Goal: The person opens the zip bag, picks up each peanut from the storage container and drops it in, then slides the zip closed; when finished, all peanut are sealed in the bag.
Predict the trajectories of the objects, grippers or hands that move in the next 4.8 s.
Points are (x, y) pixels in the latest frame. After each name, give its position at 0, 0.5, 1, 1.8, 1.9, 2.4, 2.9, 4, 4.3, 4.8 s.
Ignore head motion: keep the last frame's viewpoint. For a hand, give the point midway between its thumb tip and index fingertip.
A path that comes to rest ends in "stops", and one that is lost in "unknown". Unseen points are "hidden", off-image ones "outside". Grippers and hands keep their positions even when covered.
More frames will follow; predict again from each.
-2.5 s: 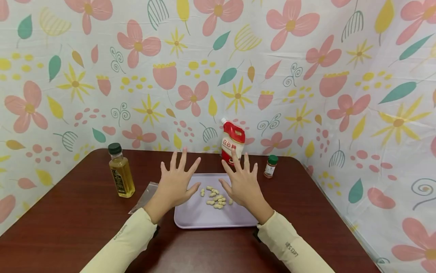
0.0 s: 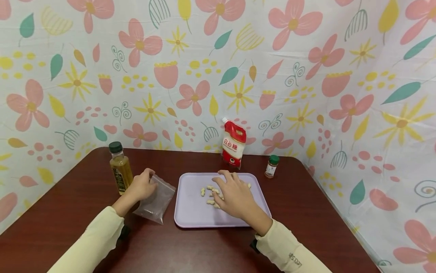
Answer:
clear plastic zip bag: (155, 199) (164, 193) (186, 197) (211, 202) (212, 202) (214, 194) stops
left hand: (162, 179) (171, 169) (190, 174) (213, 182) (215, 181) (213, 176) (223, 186) (222, 190) (220, 192) (213, 195)
right hand: (220, 187) (218, 190) (217, 185) (226, 186) (225, 188) (226, 188) (225, 187) (227, 190) stops

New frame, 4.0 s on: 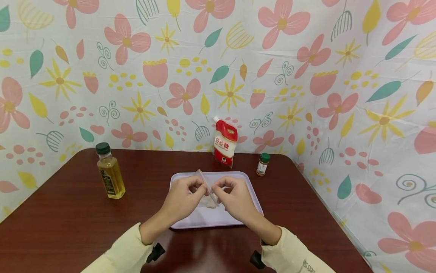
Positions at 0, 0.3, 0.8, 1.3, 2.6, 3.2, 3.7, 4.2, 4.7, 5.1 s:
clear plastic zip bag: (206, 191) (206, 191) (206, 190) (205, 193) (207, 190) (206, 189) (205, 189) (202, 188) (193, 185) (190, 186)
left hand: (214, 190) (213, 191) (206, 194) (209, 196) (225, 189) (225, 188) (223, 188) (219, 185) (208, 182) (204, 183)
right hand: (219, 189) (218, 191) (220, 190) (218, 193) (214, 193) (210, 193) (210, 191) (209, 187) (216, 184) (219, 194)

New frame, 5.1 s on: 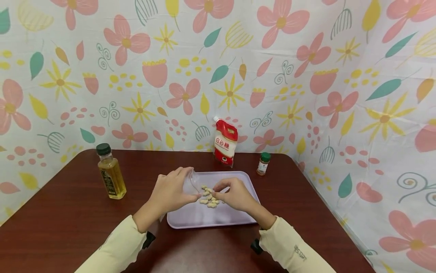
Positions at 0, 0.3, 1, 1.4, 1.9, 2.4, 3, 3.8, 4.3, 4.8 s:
peanut in shell: (212, 206) (212, 206) (212, 206) (211, 205) (212, 205) (212, 198) (211, 186) (210, 178) (204, 180) (200, 181)
right hand: (219, 193) (220, 197) (220, 205) (221, 206) (222, 207) (221, 201) (217, 188) (217, 179) (212, 180) (209, 182)

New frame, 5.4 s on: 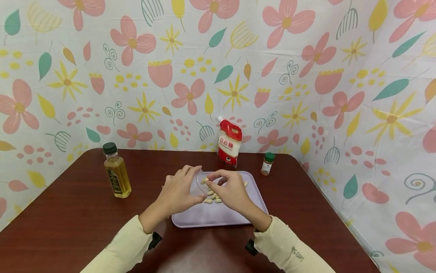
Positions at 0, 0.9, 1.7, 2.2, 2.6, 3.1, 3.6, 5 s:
peanut in shell: (228, 199) (228, 199) (228, 199) (228, 199) (228, 199) (227, 199) (226, 200) (222, 184)
right hand: (213, 181) (224, 188) (233, 193) (235, 197) (236, 199) (235, 199) (237, 201) (230, 184)

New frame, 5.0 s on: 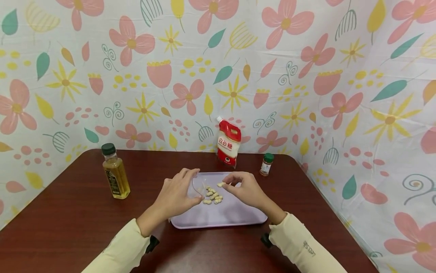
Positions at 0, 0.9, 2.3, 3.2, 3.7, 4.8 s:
peanut in shell: (221, 184) (209, 182) hidden hidden hidden hidden
right hand: (229, 185) (217, 182) (216, 183) (225, 197) (226, 202) (228, 202)

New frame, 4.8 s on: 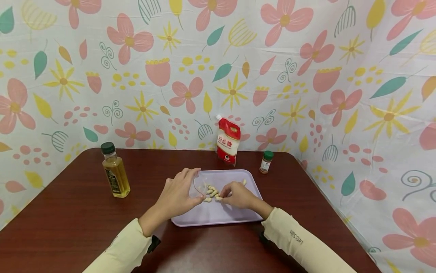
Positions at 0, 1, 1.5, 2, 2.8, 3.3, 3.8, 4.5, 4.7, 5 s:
peanut in shell: (219, 199) (221, 189) (220, 182) (213, 179) hidden hidden hidden hidden hidden hidden
right hand: (228, 200) (229, 191) (227, 184) (220, 180) (211, 181) (215, 180) (219, 183) (225, 193) stops

